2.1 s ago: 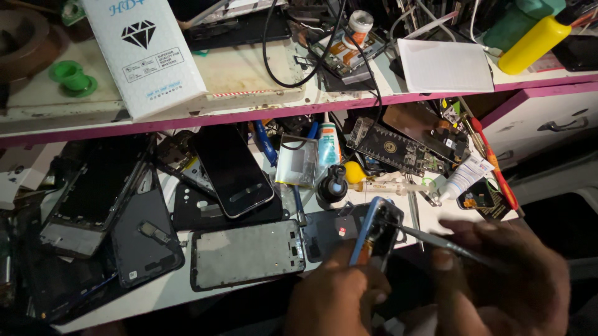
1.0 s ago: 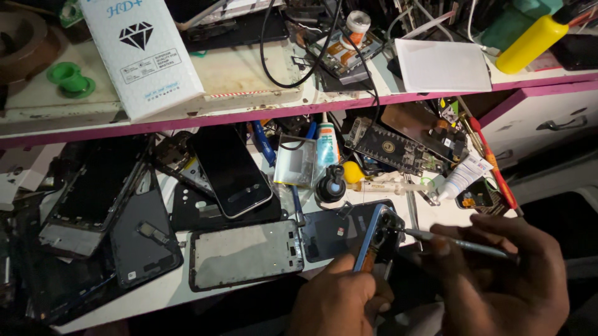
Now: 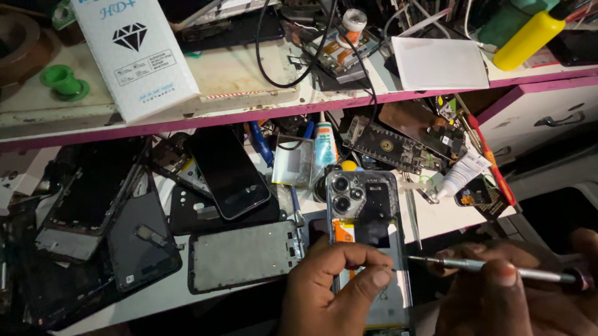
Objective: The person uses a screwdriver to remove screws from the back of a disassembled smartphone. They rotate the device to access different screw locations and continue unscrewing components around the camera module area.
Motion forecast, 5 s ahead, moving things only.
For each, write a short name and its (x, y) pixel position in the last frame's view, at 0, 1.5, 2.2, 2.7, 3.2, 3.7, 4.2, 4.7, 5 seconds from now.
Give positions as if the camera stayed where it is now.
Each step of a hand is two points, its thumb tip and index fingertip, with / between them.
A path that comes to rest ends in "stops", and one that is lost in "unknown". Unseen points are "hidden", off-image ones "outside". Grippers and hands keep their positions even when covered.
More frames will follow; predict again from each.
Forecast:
blue smartphone with exposed battery: (368, 250) (352, 245) (354, 245) (349, 245) (353, 248) (330, 238) (314, 231) (324, 241) (362, 254)
silver precision screwdriver with red cap: (497, 269) (468, 267) (467, 268) (460, 269) (459, 264) (462, 267) (480, 263) (495, 259) (502, 268)
left hand: (384, 272)/(380, 266) (348, 247)/(356, 249) (371, 264)/(368, 257) (362, 263)/(364, 254) (372, 264)/(372, 253) (340, 240)/(345, 245) (315, 232)/(326, 236) (336, 245)/(337, 247) (377, 269)/(372, 271)
right hand: (465, 242)/(537, 226) (447, 254)/(519, 243) (464, 257)/(541, 247) (447, 263)/(534, 255) (442, 255)/(533, 235) (457, 253)/(522, 237) (477, 271)/(465, 254) (502, 243)/(518, 239) (493, 262)/(492, 255)

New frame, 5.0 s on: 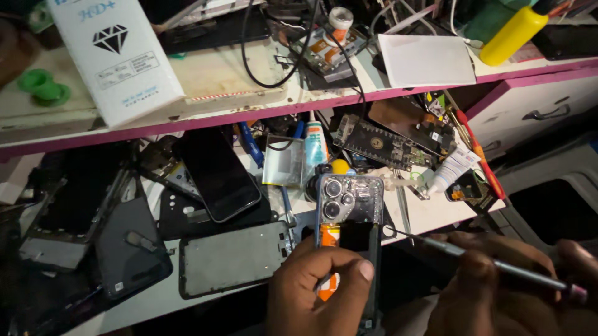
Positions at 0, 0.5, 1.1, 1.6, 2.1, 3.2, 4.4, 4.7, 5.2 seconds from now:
blue smartphone with exposed battery: (349, 254) (358, 257) (365, 255) (366, 256) (362, 255) (359, 259) (349, 253) stops
silver precision screwdriver with red cap: (488, 262) (481, 260) (478, 256) (477, 252) (469, 244) (466, 236) (484, 250) (462, 256) (451, 258)
left hand: (364, 268)/(359, 270) (370, 284)/(367, 281) (374, 289)/(374, 283) (380, 291)/(376, 285) (371, 291)/(368, 287) (371, 291)/(364, 288) (369, 267)/(363, 256) (364, 263)/(362, 248) (366, 267)/(363, 248)
right hand: (478, 257)/(478, 249) (485, 255)/(485, 236) (541, 262)/(520, 224) (476, 254)/(529, 246) (451, 239)/(523, 243) (450, 222)/(497, 221) (482, 236)/(544, 224) (461, 248)/(518, 223) (451, 247)/(506, 223)

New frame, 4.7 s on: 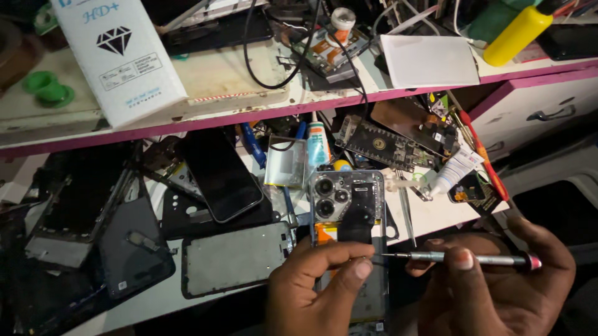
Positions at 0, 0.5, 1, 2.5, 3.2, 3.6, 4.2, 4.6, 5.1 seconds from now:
blue smartphone with exposed battery: (349, 253) (347, 253) (345, 252) (342, 248) (304, 236) (302, 236) (303, 236) (300, 238) (320, 259)
silver precision screwdriver with red cap: (462, 258) (452, 259) (450, 260) (444, 243) (451, 243) (452, 245) (458, 244) (456, 243) (458, 253)
left hand: (365, 264)/(363, 249) (367, 268)/(364, 249) (366, 268)/(362, 247) (355, 257)/(309, 192) (261, 235)/(276, 189) (251, 236)/(276, 188) (254, 240)/(281, 191) (256, 239)/(283, 191) (278, 233)/(307, 212)
right hand: (462, 249)/(519, 225) (451, 249)/(507, 225) (445, 247)/(509, 223) (435, 248)/(504, 206) (452, 251)/(514, 199) (454, 250)/(517, 198) (458, 250)/(525, 201) (455, 250)/(521, 199) (449, 254)/(540, 215)

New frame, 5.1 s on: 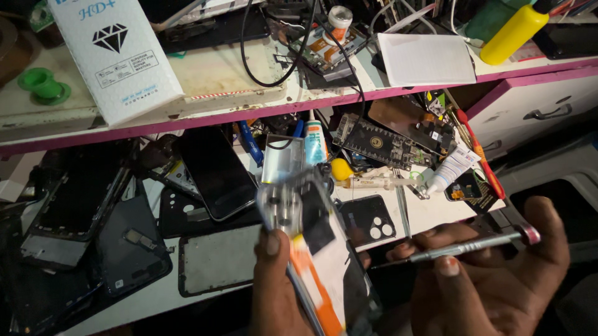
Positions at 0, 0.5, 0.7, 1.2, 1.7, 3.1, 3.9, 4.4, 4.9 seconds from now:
blue smartphone with exposed battery: (318, 257) (354, 280) (359, 286) (362, 291) (363, 291) (356, 289) (354, 289) (355, 291) (347, 290)
silver precision screwdriver with red cap: (456, 249) (481, 253) (482, 254) (476, 250) (479, 256) (448, 258) (427, 243) (425, 241) (421, 236)
left hand: (276, 230)/(305, 209) (283, 229)/(315, 218) (295, 229)/(328, 217) (301, 226)/(334, 212) (317, 245)/(329, 238) (337, 240)/(356, 240) (341, 240)/(351, 240) (334, 238)/(357, 244) (310, 231)/(356, 230)
right hand: (447, 251)/(538, 211) (462, 253)/(544, 232) (464, 254)/(463, 236) (463, 255)/(437, 233) (455, 255)/(413, 235) (428, 248)/(482, 230) (411, 244)/(453, 229) (401, 241)/(445, 211) (401, 239)/(465, 197)

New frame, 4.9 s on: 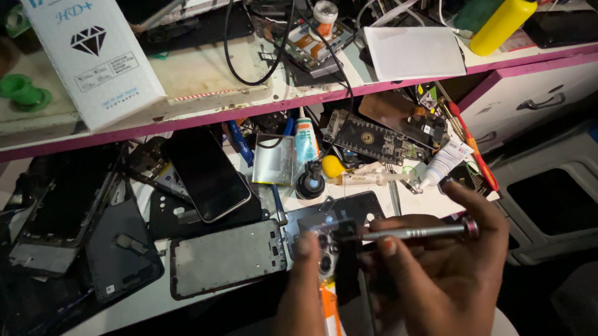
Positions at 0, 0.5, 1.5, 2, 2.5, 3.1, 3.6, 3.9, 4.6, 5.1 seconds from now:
blue smartphone with exposed battery: (340, 289) (332, 280) (330, 277) (321, 274) (293, 275) (296, 270) (291, 268) (293, 266) (266, 266) (236, 268)
silver precision screwdriver with red cap: (411, 233) (422, 252) (441, 224) (455, 189) (405, 173) (367, 129) stops
white and blue glue tube: (446, 161) (446, 161) (446, 161) (446, 161) (446, 161) (446, 161) (492, 167) (460, 137) (300, 216) (260, 211)
left hand: (301, 231)/(349, 228) (264, 232)/(298, 215) (273, 232)/(337, 219) (263, 232)/(328, 215) (213, 238)/(283, 207) (215, 236)/(288, 206) (209, 237)/(280, 206) (195, 234)/(281, 201) (181, 240)/(265, 202) (153, 254)/(219, 209)
right hand: (392, 237)/(455, 192) (420, 253)/(465, 201) (445, 224)/(444, 200) (432, 210)/(459, 184) (407, 191)/(401, 177) (447, 187)/(459, 173) (481, 169)/(503, 161) (476, 181)/(497, 162) (384, 230)/(380, 190) (323, 238)/(322, 225)

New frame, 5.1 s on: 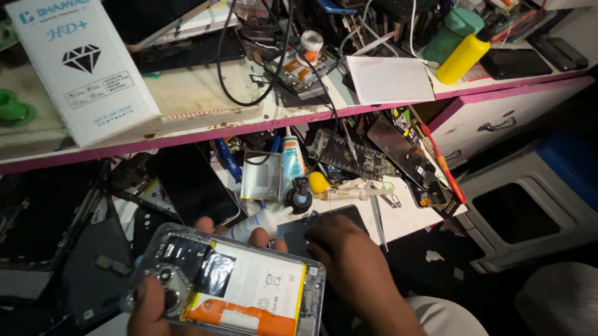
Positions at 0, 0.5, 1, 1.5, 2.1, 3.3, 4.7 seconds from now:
blue smartphone with exposed battery: (232, 283) (235, 283) (248, 288) (256, 283) (273, 283) (308, 276) (300, 274)
white and blue glue tube: (254, 225) (261, 226) (268, 244) (267, 234) (233, 234) stops
small thin phone bracket piece: (313, 219) (318, 225) hidden hidden (328, 232) (352, 236) (330, 251)
left hand: (146, 271)/(214, 224) (156, 269)/(219, 223) (193, 259)/(235, 231) (205, 254)/(246, 225) (259, 265)/(260, 239) (319, 260)/(318, 258) (324, 261)/(325, 251)
right hand: (312, 251)/(311, 238) (330, 231)/(331, 219) (323, 234)/(328, 222) (326, 233)/(334, 229) (345, 230)/(341, 225) (362, 240)/(361, 223) (346, 257)/(350, 249)

